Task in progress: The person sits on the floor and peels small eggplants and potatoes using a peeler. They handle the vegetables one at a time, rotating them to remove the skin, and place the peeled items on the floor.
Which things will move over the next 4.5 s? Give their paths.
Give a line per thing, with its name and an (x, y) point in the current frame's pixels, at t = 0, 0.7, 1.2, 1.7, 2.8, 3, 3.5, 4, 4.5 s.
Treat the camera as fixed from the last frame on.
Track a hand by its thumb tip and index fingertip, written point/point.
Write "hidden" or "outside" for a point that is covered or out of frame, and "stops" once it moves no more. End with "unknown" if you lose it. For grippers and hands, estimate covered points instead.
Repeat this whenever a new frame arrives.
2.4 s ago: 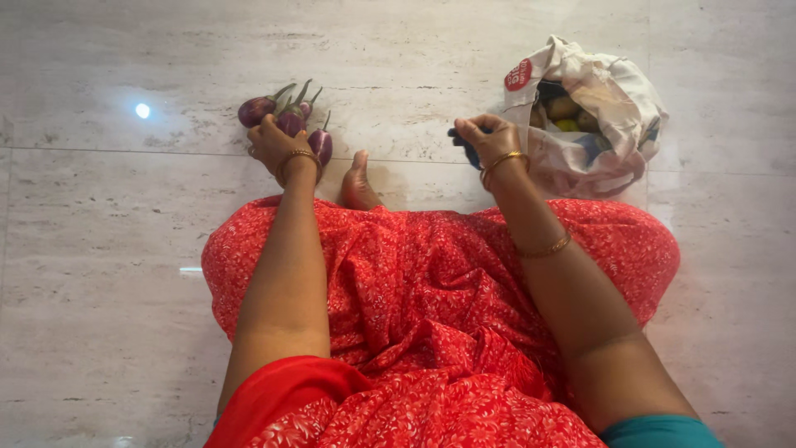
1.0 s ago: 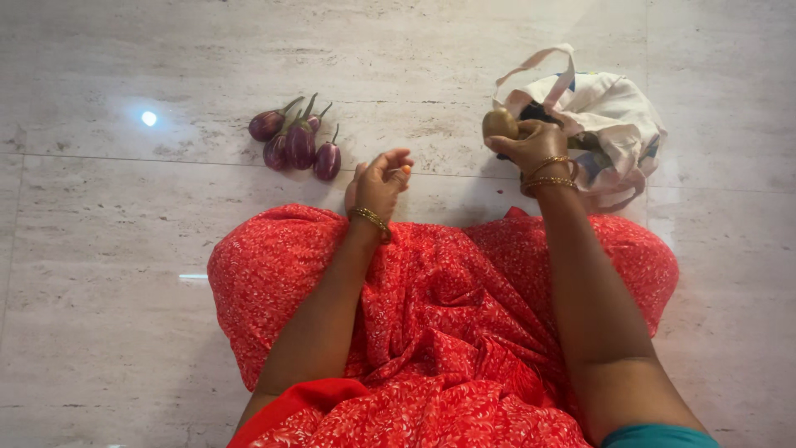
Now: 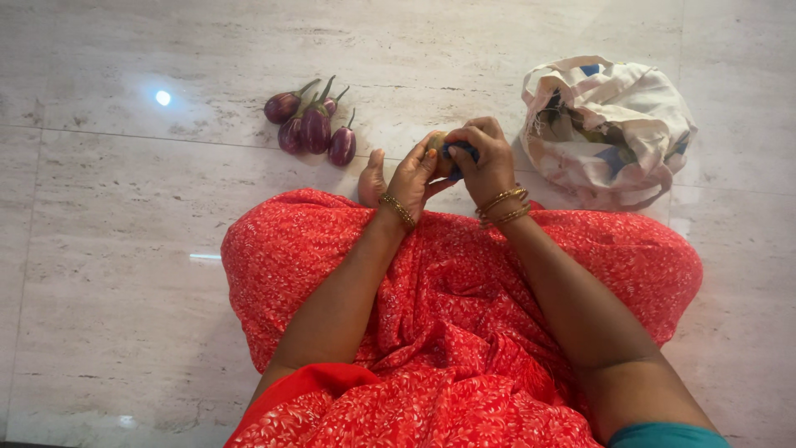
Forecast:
blue peeler: (459, 152) (443, 143) (446, 143) (451, 164) (448, 144) (439, 132) (445, 138) (441, 137) (437, 162)
left hand: (431, 148)/(439, 134) (433, 151)/(441, 138) (430, 148)/(436, 136) (416, 143)/(427, 132) (430, 149)/(436, 136) (421, 146)/(430, 133) (433, 154)/(436, 135) (427, 153)/(434, 134) (412, 145)/(431, 134)
right hand: (452, 150)/(451, 137) (451, 148)/(445, 132) (451, 142)/(446, 135) (441, 168)/(439, 157) (456, 146)/(446, 130) (446, 152)/(440, 138) (453, 145)/(447, 132) (449, 144)/(444, 133) (434, 170)/(431, 164)

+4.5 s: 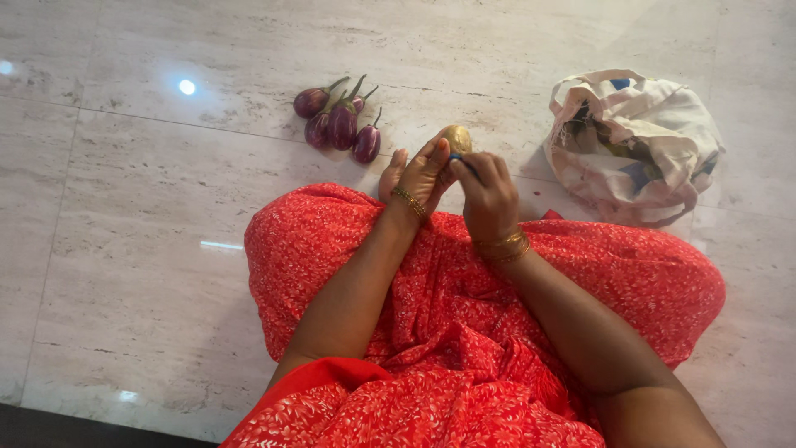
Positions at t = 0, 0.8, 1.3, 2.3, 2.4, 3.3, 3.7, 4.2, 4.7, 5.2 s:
small brown potato: (454, 143) (458, 151) (451, 143) (461, 157) (463, 157) (460, 153) (452, 147) (451, 156) (463, 162) (448, 147)
blue peeler: (461, 159) (472, 142) (459, 158) (470, 145) (481, 139) (480, 142) (458, 156) (465, 153) (474, 146) (455, 159)
left hand: (436, 141)/(454, 131) (441, 146)/(456, 135) (434, 140)/(444, 127) (450, 153)/(458, 134) (449, 151)/(459, 135) (443, 149)/(454, 134) (440, 147)/(446, 129) (441, 152)/(451, 136) (451, 153)/(464, 142) (433, 149)/(446, 140)
right hand: (458, 168)/(456, 161) (477, 147)/(475, 136) (464, 165)/(461, 158) (479, 149)/(474, 138) (485, 145)/(482, 131) (482, 149)/(479, 136) (463, 165)/(458, 155) (472, 158)/(469, 147) (481, 149)/(476, 139) (457, 169)/(450, 159)

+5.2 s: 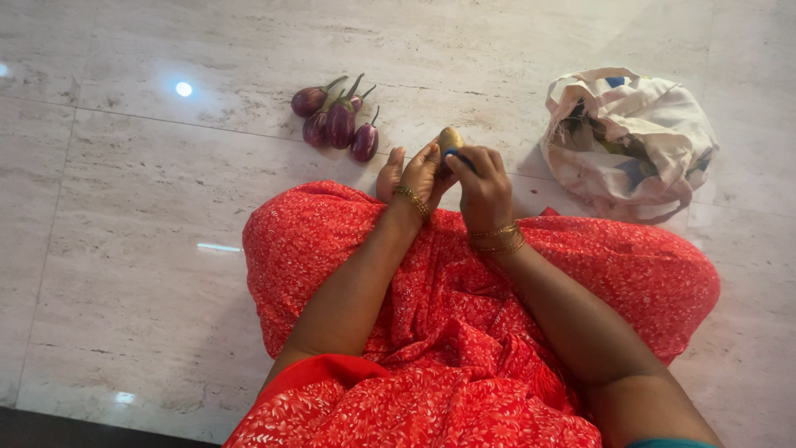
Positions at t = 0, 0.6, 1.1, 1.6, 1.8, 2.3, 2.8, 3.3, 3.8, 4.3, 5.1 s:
small brown potato: (449, 144) (458, 146) (456, 150) (463, 159) (466, 158) (470, 161) (471, 162) (457, 156) (451, 144) (459, 149) (448, 143)
blue peeler: (456, 156) (462, 153) (465, 148) (475, 139) (477, 136) (477, 137) (476, 139) (463, 141) (453, 155) (473, 140) (457, 146)
left hand: (434, 146)/(447, 137) (437, 138)/(462, 136) (439, 141)/(459, 139) (448, 146)/(464, 137) (458, 154)/(465, 136) (463, 157)/(468, 142) (465, 157)/(469, 143) (443, 145)/(457, 140) (436, 142)/(446, 129) (446, 139)/(458, 131) (433, 134)/(454, 142)
right hand: (458, 165)/(451, 155) (467, 166)/(457, 155) (470, 151)/(465, 144) (481, 145)/(476, 136) (485, 141)/(478, 132) (488, 138)/(479, 133) (489, 141)/(479, 135) (472, 150)/(467, 143) (459, 171)/(450, 157) (481, 148)/(477, 134) (462, 153)/(461, 147)

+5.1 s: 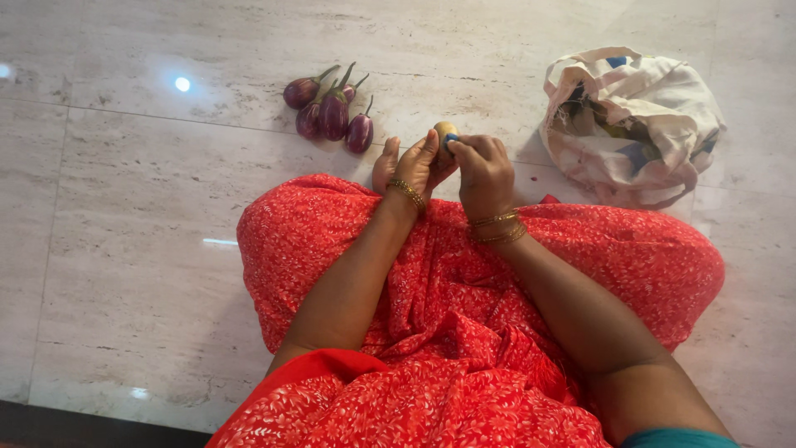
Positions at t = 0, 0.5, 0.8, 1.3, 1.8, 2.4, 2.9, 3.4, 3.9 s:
small brown potato: (444, 138) (445, 142) (443, 137) (452, 141) (457, 149) (457, 144) (461, 153) (449, 146) (450, 142)
blue peeler: (451, 141) (455, 143) (447, 148) (467, 133) (473, 131) (473, 128) (470, 128) (459, 135) (453, 146)
left hand: (428, 129)/(450, 137) (423, 133)/(452, 137) (420, 131)/(447, 133) (430, 134)/(453, 131) (437, 136)/(461, 134) (434, 130)/(463, 135) (444, 137)/(460, 129) (431, 133)/(450, 133) (431, 134)/(450, 136)
right hand: (456, 148)/(455, 142) (463, 147)/(460, 140) (450, 161)/(444, 154) (475, 143)/(471, 132) (479, 138)/(478, 128) (479, 140)/(476, 128) (480, 134)/(476, 124) (467, 144)/(463, 137) (459, 157)/(452, 152)

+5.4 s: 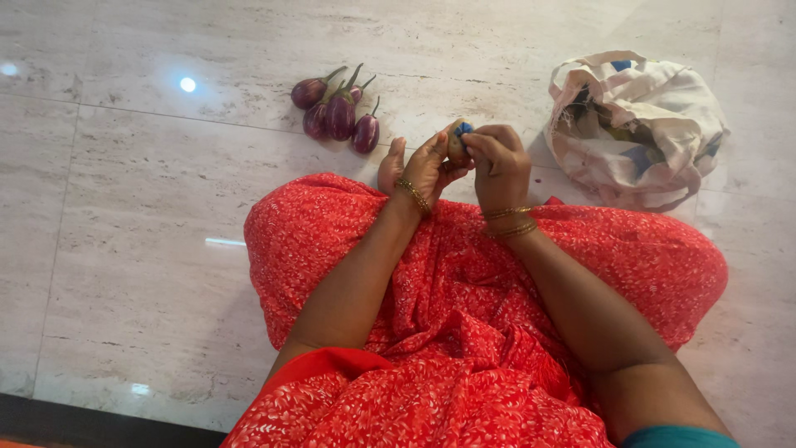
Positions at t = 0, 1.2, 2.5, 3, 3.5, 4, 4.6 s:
blue peeler: (464, 131) (457, 142) (480, 132) (456, 143) (459, 143) (474, 133) (482, 123)
right hand: (473, 145)/(469, 137) (458, 156)/(455, 152) (485, 138)/(478, 123) (464, 150)/(460, 142) (467, 151)/(464, 140) (481, 140)/(478, 128) (489, 131)/(485, 117)

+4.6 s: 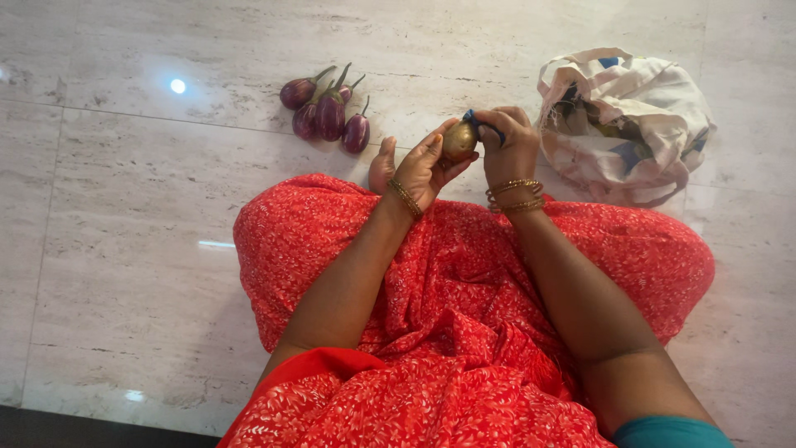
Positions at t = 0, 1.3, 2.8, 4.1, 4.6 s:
blue peeler: (476, 121) (447, 146) (452, 132) (467, 129) (462, 132)
left hand: (437, 133)/(458, 122) (432, 133)/(456, 125) (442, 136)/(455, 123) (466, 155)/(466, 132) (450, 147)/(451, 129)
right hand: (484, 129)/(479, 114) (454, 152)/(451, 148) (462, 140)/(459, 136) (480, 126)/(471, 126) (472, 138)/(465, 132)

